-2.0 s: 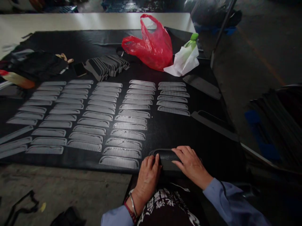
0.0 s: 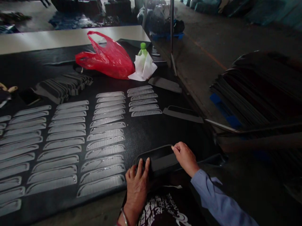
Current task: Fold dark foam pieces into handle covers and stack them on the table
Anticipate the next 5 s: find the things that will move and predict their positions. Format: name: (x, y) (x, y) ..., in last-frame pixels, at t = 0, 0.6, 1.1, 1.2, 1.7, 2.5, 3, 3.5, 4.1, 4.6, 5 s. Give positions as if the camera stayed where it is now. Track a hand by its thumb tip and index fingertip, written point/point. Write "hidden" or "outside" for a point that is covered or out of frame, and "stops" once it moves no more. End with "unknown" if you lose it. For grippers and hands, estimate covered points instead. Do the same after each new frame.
black foam strip: (157, 154) (145, 154) (145, 154) (145, 154) (155, 158) (150, 162) (156, 131) stops
gray foam cover piece: (159, 161) (159, 161) (159, 161) (159, 161) (161, 161) (156, 164) (158, 137) stops
gray foam cover piece with black strip: hidden hidden hidden hidden hidden hidden (163, 159) (163, 159) (155, 162) (157, 163) (159, 157)
left hand: (146, 173)/(148, 161) (146, 174)/(149, 161) (145, 173)/(148, 160) (144, 173)/(147, 161) (143, 171)/(143, 161) (136, 164)/(136, 164) (140, 134)/(141, 135) (147, 141)/(146, 133) (150, 172)/(143, 150) (148, 174)/(146, 152) (150, 168)/(147, 147)
right hand: (174, 147)/(175, 150) (149, 151)/(145, 139) (154, 146)/(151, 136) (166, 141)/(164, 133) (175, 150)/(175, 149) (173, 152)/(172, 152) (170, 127)/(169, 130) (151, 121)/(147, 114) (159, 158)/(150, 144) (166, 169)/(155, 150) (169, 162)/(156, 144)

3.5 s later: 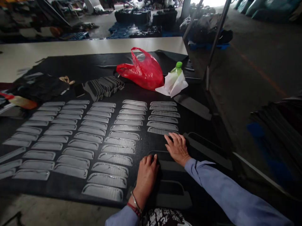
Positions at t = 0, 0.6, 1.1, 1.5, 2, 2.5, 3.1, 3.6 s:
gray foam cover piece with black strip: (170, 197) (158, 197) (159, 197) (164, 191) (167, 167) (165, 156) (164, 164) (206, 153)
left hand: (155, 166)/(157, 156) (150, 204)/(149, 176) (147, 206)/(151, 178) (150, 199)/(154, 173) (166, 176)/(161, 150) (171, 171)/(165, 147) (158, 169)/(152, 152) (161, 175)/(157, 162)
right hand: (166, 144)/(164, 136) (163, 195)/(158, 174) (167, 211)/(161, 181) (174, 205)/(164, 176) (172, 170)/(167, 150) (165, 165)/(160, 149) (167, 173)/(170, 157) (210, 153)/(210, 145)

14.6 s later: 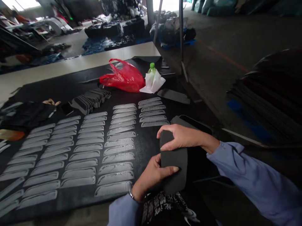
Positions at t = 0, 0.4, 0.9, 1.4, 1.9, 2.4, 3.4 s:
gray foam cover piece: (173, 162) (152, 175) (165, 165) (167, 152) (170, 150) (163, 151) (160, 136)
left hand: (176, 169)/(172, 156) (155, 166)/(158, 157) (141, 155)/(143, 152) (152, 156)/(143, 151) (156, 160)/(148, 146) (154, 161)/(143, 147) (178, 163)/(169, 143)
right hand: (164, 148)/(159, 135) (162, 153)/(163, 144) (171, 160)/(169, 155) (185, 162)/(183, 139) (186, 159)/(182, 143) (173, 159)/(167, 141) (171, 140)/(166, 128)

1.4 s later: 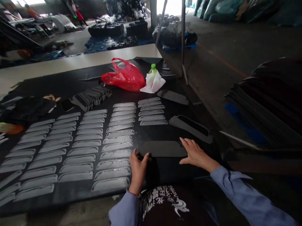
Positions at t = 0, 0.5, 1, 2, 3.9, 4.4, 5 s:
gray foam cover piece: (163, 149) (166, 148) (159, 148) (158, 134) hidden hidden (158, 136)
gray foam cover piece: hidden hidden hidden (171, 150) hidden hidden (153, 158)
left hand: (148, 152)/(140, 147) (152, 157)/(145, 143) (150, 157)/(140, 144) (173, 160)/(165, 141) unknown
right hand: (180, 160)/(179, 138) (181, 157)/(178, 142) (169, 156)/(163, 139) (167, 138)/(163, 127) unknown

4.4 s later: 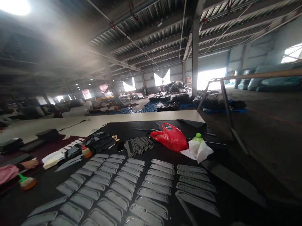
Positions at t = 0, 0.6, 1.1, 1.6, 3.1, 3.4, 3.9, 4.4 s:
right hand: (171, 156)/(164, 144) outside outside outside outside outside outside outside

